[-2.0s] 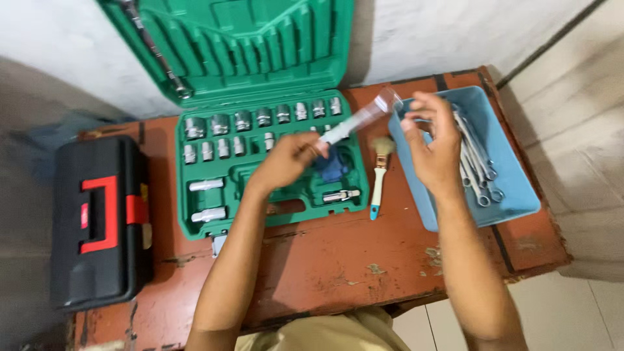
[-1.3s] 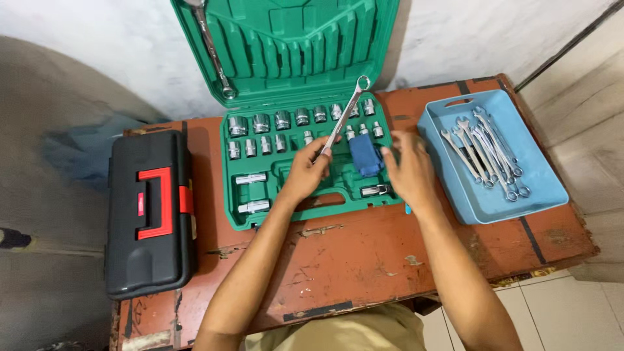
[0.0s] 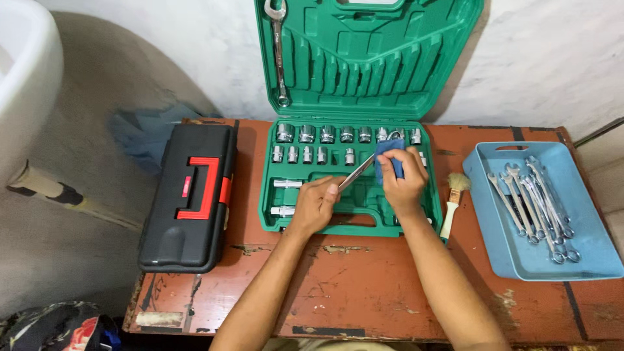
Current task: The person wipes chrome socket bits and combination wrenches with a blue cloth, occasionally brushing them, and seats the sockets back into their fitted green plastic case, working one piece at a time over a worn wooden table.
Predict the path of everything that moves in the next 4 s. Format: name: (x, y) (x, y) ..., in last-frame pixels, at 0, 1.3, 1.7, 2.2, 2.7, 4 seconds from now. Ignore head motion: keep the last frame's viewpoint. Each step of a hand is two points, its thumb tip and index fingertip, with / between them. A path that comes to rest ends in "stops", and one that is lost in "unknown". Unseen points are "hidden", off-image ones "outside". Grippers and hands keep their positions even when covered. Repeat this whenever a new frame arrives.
chrome combination wrench: (359, 172) (365, 187) (369, 195) (367, 191) (365, 191) (362, 170)
blue cloth: (389, 158) (398, 175) (404, 175) (405, 172) (401, 171) (340, 195)
left hand: (336, 183)/(345, 180) (340, 198)/(347, 194) (346, 208)/(354, 201) (343, 205)/(350, 198) (354, 209)/(357, 194) (316, 181)/(343, 186)
right hand: (377, 156)/(384, 156) (390, 173)/(399, 172) (393, 171)/(399, 171) (393, 168)/(400, 169) (390, 169)/(397, 170) (333, 203)/(338, 202)

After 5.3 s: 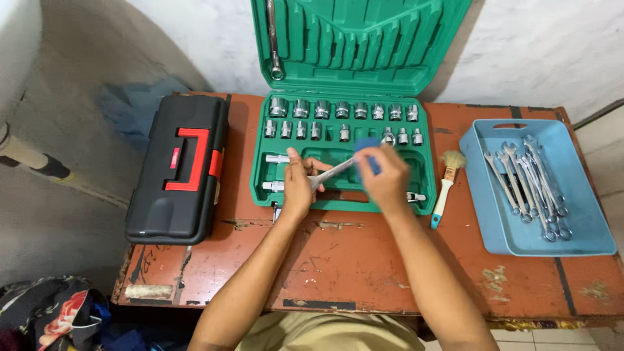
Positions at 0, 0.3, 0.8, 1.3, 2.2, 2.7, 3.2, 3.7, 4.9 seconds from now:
chrome combination wrench: (347, 164) (353, 152) (357, 162) (356, 163) (331, 140) (307, 136) (350, 164) (359, 157) (364, 166)
blue cloth: (368, 154) (328, 174) (389, 149) (401, 146) (368, 159) (356, 170) (370, 160) (366, 165) (389, 148)
left hand: (291, 151)/(329, 173) (299, 150)/(326, 171) (314, 152)/(331, 186) (320, 156)/(326, 188) (302, 149)/(307, 129) (312, 151)/(297, 126) (342, 190)/(354, 149) (344, 188)/(355, 152) (342, 192)/(354, 163)
right hand: (359, 155)/(363, 154) (321, 179)/(327, 177) (377, 149)/(383, 151) (389, 145)/(395, 145) (379, 144)/(370, 156) (357, 160)/(357, 163) (362, 158)/(367, 153) (355, 165)/(365, 163) (377, 147)/(384, 145)

